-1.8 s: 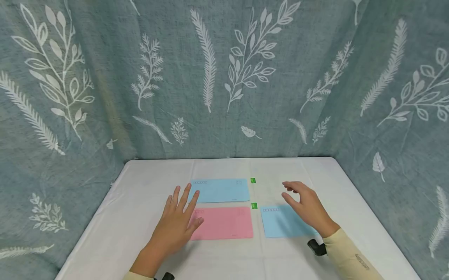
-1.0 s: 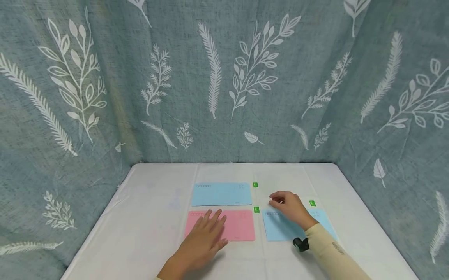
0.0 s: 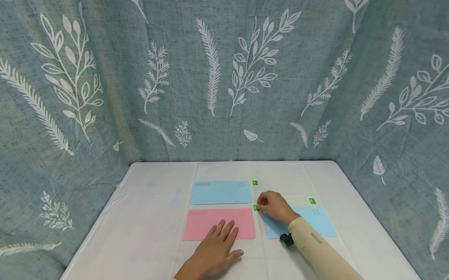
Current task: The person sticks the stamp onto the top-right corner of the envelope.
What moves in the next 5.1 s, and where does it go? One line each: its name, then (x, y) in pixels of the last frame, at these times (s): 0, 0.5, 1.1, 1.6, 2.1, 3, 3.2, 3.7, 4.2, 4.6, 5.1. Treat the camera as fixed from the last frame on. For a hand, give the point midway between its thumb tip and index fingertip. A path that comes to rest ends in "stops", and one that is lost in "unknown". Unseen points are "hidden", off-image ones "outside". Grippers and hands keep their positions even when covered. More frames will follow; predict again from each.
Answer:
green postage stamp: (256, 208) (256, 208) (255, 207) (257, 204) (247, 209) (241, 211) stops
right hand: (248, 204) (247, 204) (248, 202) (249, 198) (239, 202) (233, 205) (233, 206) (232, 207) stops

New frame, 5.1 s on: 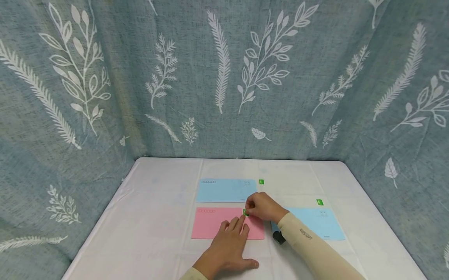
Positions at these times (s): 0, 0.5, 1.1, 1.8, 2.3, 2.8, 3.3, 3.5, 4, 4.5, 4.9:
left hand: (244, 241) (244, 241) (244, 242) (244, 242) (243, 244) (244, 244) (244, 244) (244, 244) (244, 240) (236, 209) unknown

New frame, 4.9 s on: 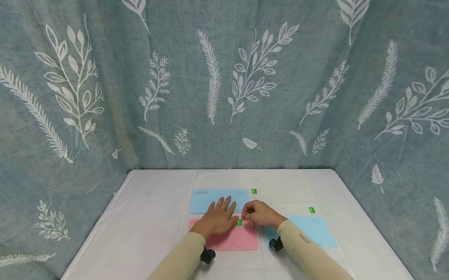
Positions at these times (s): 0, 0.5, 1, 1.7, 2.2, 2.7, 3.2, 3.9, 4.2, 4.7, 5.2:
green postage stamp: (254, 191) (254, 191) (254, 191) (254, 191) (254, 191) (254, 192) (253, 192) (252, 191) (245, 191) (238, 192) (236, 192)
right hand: (236, 215) (235, 216) (237, 207) (249, 186) (247, 186) (246, 189) (246, 189) (244, 185) (237, 185) (231, 187) (229, 187)

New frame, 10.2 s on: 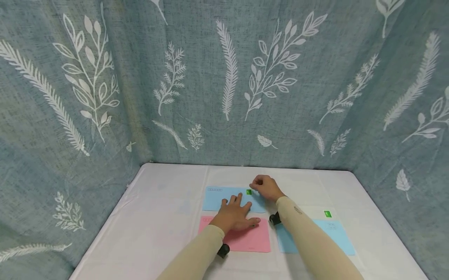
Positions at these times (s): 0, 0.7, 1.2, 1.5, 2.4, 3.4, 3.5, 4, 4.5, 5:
green postage stamp: (328, 214) (328, 214) (328, 214) (328, 214) (328, 214) (327, 213) (327, 213) (327, 212) (327, 215) (326, 224)
left hand: (245, 209) (274, 228) (296, 257) (306, 261) stops
right hand: (242, 184) (262, 188) (300, 196) (316, 206) (317, 209) (315, 209) (315, 209) (314, 207) (313, 209) (313, 217)

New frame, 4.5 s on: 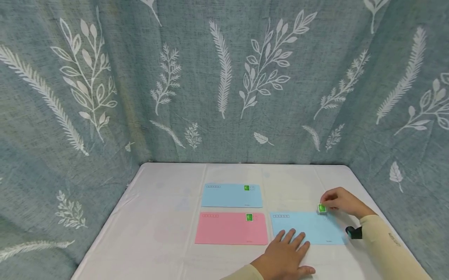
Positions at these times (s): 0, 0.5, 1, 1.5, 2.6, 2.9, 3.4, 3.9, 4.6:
green postage stamp: (322, 208) (321, 217) stops
right hand: (309, 203) (309, 211) stops

